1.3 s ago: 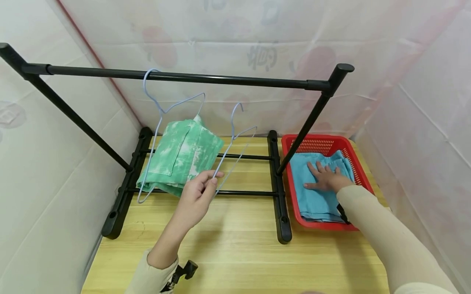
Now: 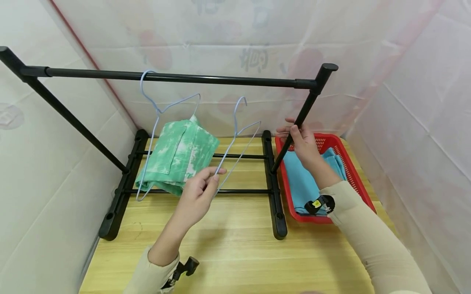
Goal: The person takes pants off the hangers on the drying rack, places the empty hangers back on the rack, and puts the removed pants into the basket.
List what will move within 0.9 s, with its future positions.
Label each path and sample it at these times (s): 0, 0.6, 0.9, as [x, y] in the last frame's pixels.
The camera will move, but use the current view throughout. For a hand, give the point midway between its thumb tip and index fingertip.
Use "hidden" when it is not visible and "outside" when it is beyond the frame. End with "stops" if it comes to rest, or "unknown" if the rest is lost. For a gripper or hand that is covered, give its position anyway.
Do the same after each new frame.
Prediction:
light blue wire hanger: [237, 144] [243, 135] hidden

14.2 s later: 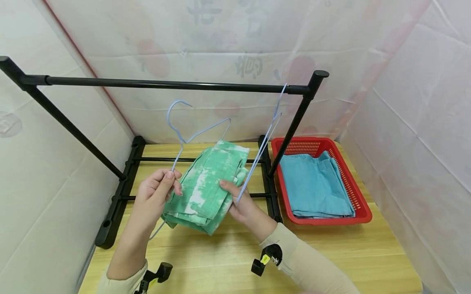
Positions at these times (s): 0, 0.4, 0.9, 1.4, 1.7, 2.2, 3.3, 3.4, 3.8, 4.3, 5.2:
light blue wire hanger: [185, 145] [187, 145] [185, 145] [185, 145] [181, 144] [176, 143] [166, 144] [165, 145] [163, 144] [157, 143] [152, 142]
green tie-dye pants: [207, 186] [206, 186] [206, 185] [208, 183] [211, 180] [215, 180] [220, 177] [220, 176] [223, 174] [224, 171] [227, 169]
left hand: [177, 177] [179, 175] [178, 175] [179, 173] [175, 172] [172, 169] [163, 168] [162, 167] [160, 166] [154, 165] [149, 164]
right hand: [221, 177] [215, 177] [214, 179] [216, 180] [219, 180] [226, 185] [234, 186] [236, 186] [241, 185] [244, 182] [249, 179]

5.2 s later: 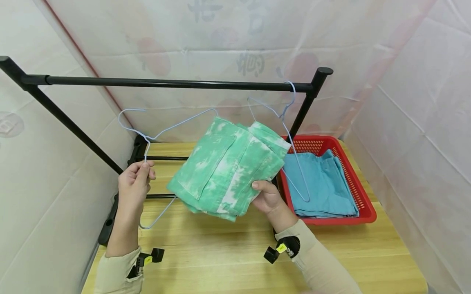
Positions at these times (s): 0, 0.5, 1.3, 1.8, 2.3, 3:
green tie-dye pants: [229, 168] [239, 173] [236, 187] [243, 191] [254, 196] hidden
right hand: [251, 179] [255, 179] [248, 180] [260, 179] [279, 177] unknown

